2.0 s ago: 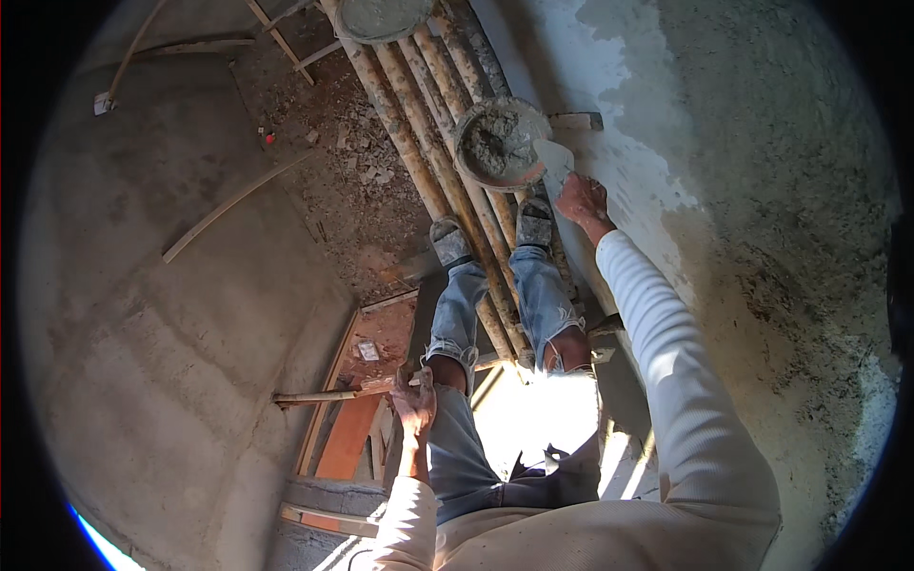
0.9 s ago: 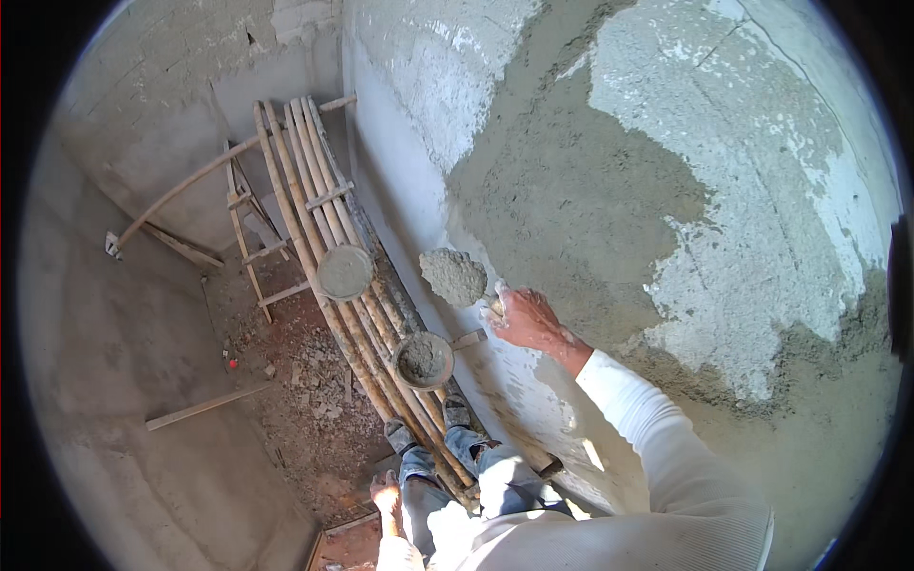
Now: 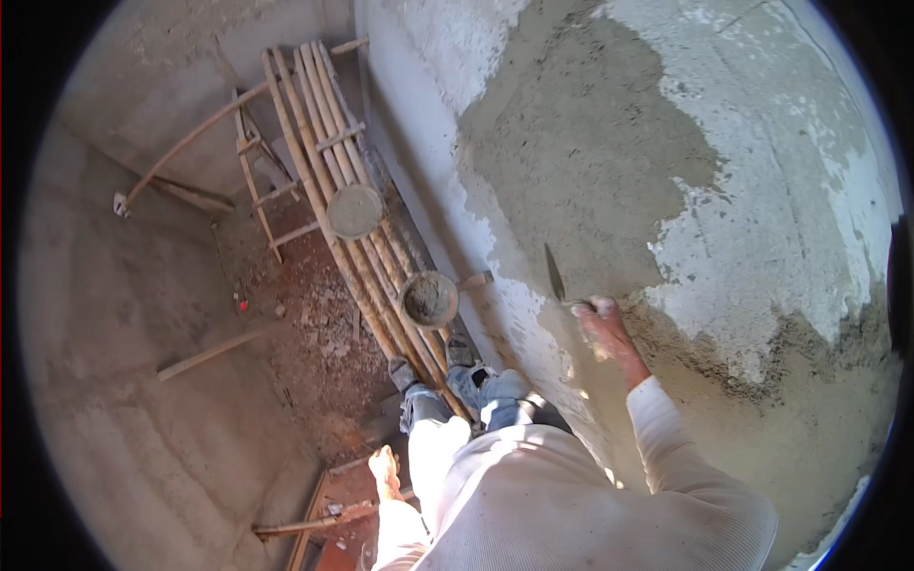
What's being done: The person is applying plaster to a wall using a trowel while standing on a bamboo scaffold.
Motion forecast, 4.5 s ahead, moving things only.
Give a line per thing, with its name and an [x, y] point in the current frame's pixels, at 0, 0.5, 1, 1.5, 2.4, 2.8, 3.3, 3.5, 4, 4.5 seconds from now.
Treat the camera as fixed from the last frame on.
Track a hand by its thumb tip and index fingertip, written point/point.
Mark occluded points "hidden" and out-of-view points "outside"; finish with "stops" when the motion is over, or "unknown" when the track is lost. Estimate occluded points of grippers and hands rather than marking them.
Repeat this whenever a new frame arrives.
pointed trowel with wooden handle: [558, 283] [448, 289] [433, 281] [438, 152] [488, 339] [454, 287] [428, 295] [447, 294] [467, 314] [474, 330]
left hand: [384, 448]/[387, 453] [407, 508]/[407, 512] [408, 503]/[408, 502] [380, 447]/[381, 446] [355, 427]/[357, 425] [389, 393]/[389, 394] [415, 340]/[413, 341] [421, 347]/[420, 349] [406, 319]/[405, 320] [408, 316]/[404, 319]
right hand: [573, 309]/[572, 305] [453, 307]/[454, 302] [445, 300]/[454, 290] [498, 182]/[498, 180] [500, 355]/[508, 347] [459, 312]/[459, 306] [456, 308]/[450, 298] [478, 313]/[476, 303] [465, 333]/[472, 330] [475, 351]/[480, 344]

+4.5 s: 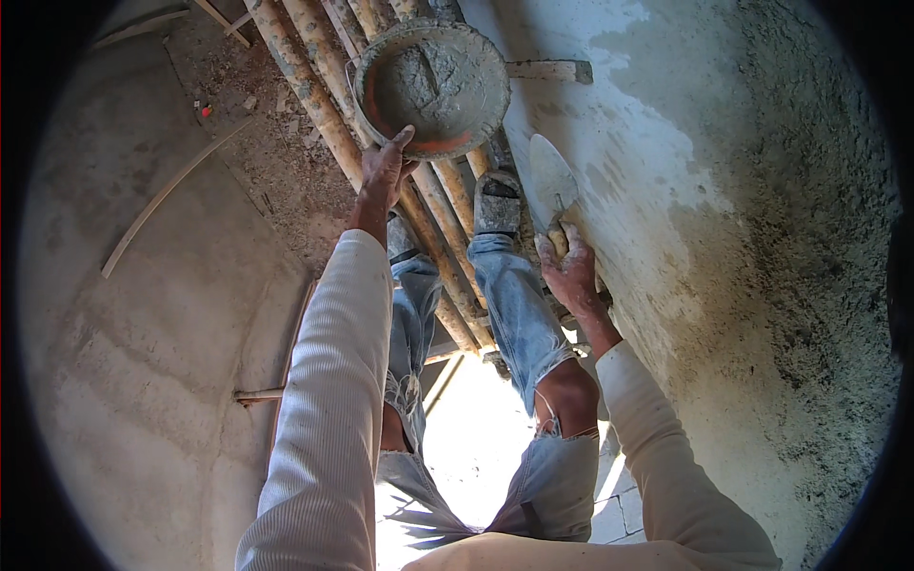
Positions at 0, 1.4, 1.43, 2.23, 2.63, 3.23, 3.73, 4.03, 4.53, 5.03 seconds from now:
pointed trowel with wooden handle: [554, 188] outside outside hidden hidden [580, 541] [604, 570] [620, 542] [742, 473] [599, 528]
mortar-caked orange bucket: [431, 90] hidden hidden outside outside outside hidden outside [312, 548] outside
left hand: [411, 128]/[404, 129] outside outside [308, 532]/[309, 522] [270, 533]/[257, 511] outside outside outside [282, 486]/[271, 480] [387, 562]/[373, 545]
right hand: [547, 238]/[559, 222] outside/[628, 544] outside/[628, 541] unknown

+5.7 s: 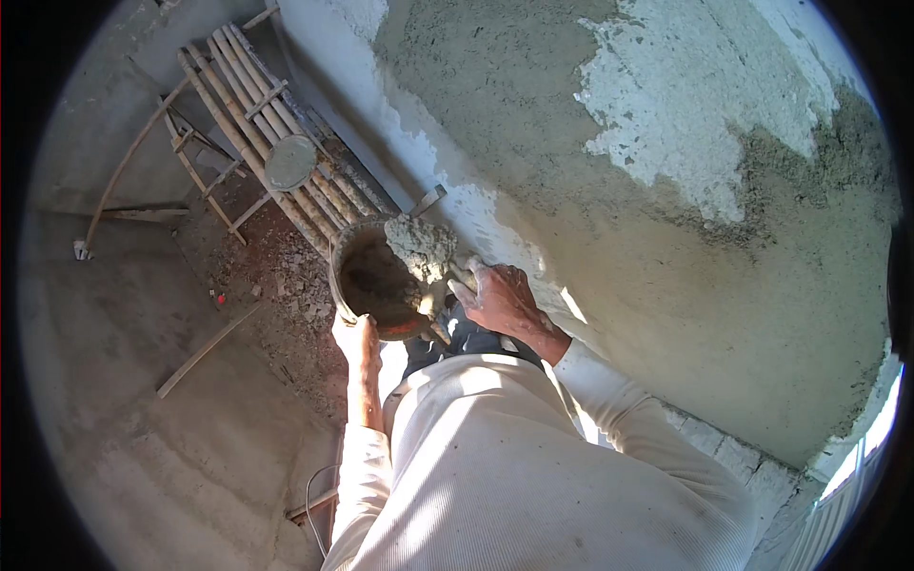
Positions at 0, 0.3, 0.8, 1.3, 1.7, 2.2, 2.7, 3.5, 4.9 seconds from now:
pointed trowel with wooden handle: [431, 254] [470, 313] [533, 231] [474, 247] [430, 275] [430, 245] [621, 134] [475, 253] [698, 207]
mortar-caked orange bucket: [386, 277] [342, 311] [365, 290] [435, 252] [433, 252] [399, 256] [334, 319] [447, 265] [370, 320]
left hand: [367, 314]/[363, 301] [324, 347]/[321, 339] [341, 325]/[339, 319] [406, 280]/[406, 248] [408, 283]/[400, 255] [382, 300]/[374, 271] [317, 360]/[300, 331] [416, 297]/[410, 256] [352, 359]/[347, 347]
right hand: [462, 286]/[473, 272] [535, 329]/[526, 326] [569, 262]/[577, 255] [486, 287]/[486, 271] [446, 296]/[451, 290] [456, 284]/[468, 268] [638, 162]/[635, 173] [494, 304]/[500, 283] [716, 249]/[711, 248]

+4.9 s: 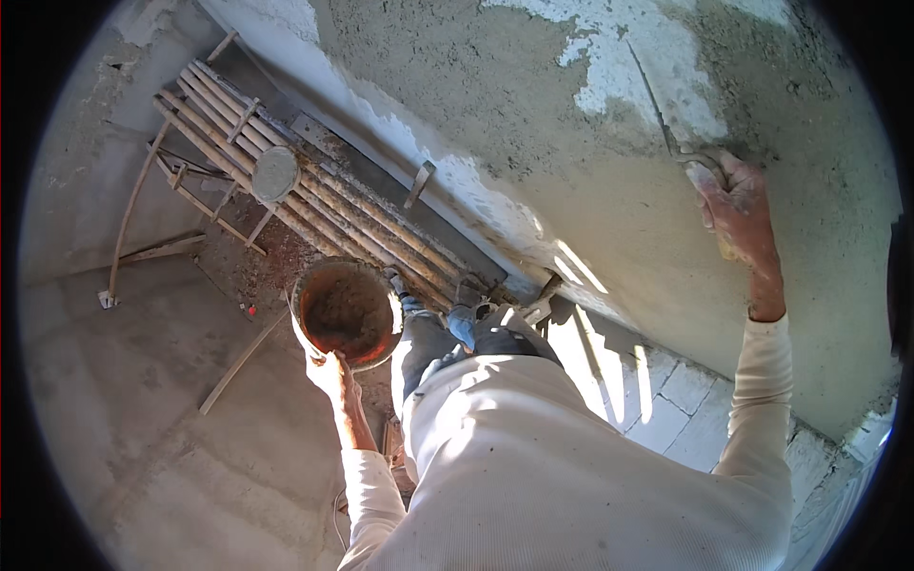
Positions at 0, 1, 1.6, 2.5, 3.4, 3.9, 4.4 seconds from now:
pointed trowel with wooden handle: [661, 126] [465, 276] [406, 306] [461, 233] [461, 266] [439, 255] [873, 220]
mortar-caked orange bucket: [347, 314] [458, 253] [348, 297] [443, 247] [462, 242] [385, 270] [330, 323]
left hand: [335, 354]/[328, 344] [424, 292]/[418, 258] [340, 339]/[330, 321] [401, 276]/[402, 246] [425, 277]/[426, 240] [369, 310]/[360, 286] [316, 358]/[309, 341]
right hand: [695, 173]/[691, 174] [486, 304]/[495, 294] [477, 321]/[478, 297] [472, 275]/[471, 253] [481, 302]/[489, 295] [489, 282]/[500, 259] [821, 267]/[815, 237]

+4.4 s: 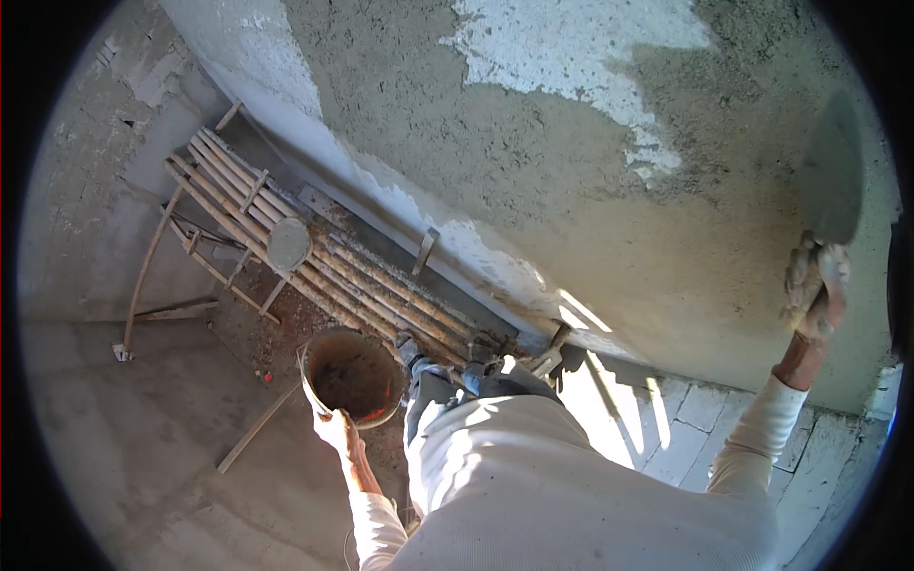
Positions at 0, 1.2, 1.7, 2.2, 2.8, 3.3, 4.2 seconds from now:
pointed trowel with wooden handle: [830, 193] [480, 324] [488, 284] [432, 204] [445, 289] [458, 300] [465, 406]
mortar-caked orange bucket: [351, 378] [496, 299] [453, 301] [350, 384] [401, 307] [479, 278] [356, 337]
left hand: [339, 411]/[332, 395] [456, 332]/[452, 288] [427, 334]/[420, 304] [345, 415]/[326, 396] [377, 340]/[367, 307] [440, 312]/[439, 271] [343, 377]/[326, 355]
right hand: [787, 254]/[777, 230] [492, 351]/[498, 345] [511, 322]/[520, 312] [504, 209]/[501, 214] [480, 319]/[481, 302] [481, 321]/[484, 311] [563, 400]/[548, 382]

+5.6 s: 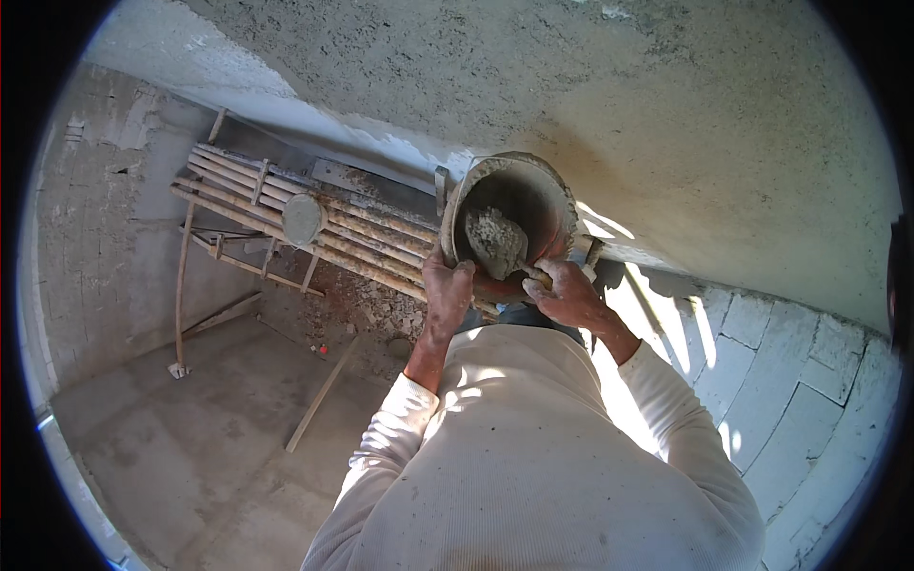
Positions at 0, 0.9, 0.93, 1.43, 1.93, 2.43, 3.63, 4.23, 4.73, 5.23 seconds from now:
pointed trowel with wooden handle: [503, 248] [402, 230] [410, 194] [430, 230] [424, 222] [426, 229] [455, 246] [313, 293] [639, 7] [450, 203]
mortar-caked orange bucket: [510, 226] [363, 348] [361, 355] [388, 266] [424, 201] [428, 210] [455, 217] [360, 313] [357, 300] [440, 178]
left hand: [470, 265]/[470, 238] [366, 380]/[351, 371] [364, 383]/[350, 375] [375, 305]/[361, 280] [387, 242]/[383, 211] [395, 247]/[386, 206] [429, 267]/[421, 238] [358, 321]/[340, 305] [358, 336]/[339, 321] [407, 223]/[390, 179]
right hand: [531, 283]/[536, 278] [440, 218]/[442, 229] [450, 178]/[455, 187] [471, 238]/[474, 228] [457, 234]/[460, 234] [459, 254]/[459, 253] [479, 271]/[496, 278] [378, 284]/[382, 255] [650, 61]/[636, 63] [480, 233]/[473, 214]

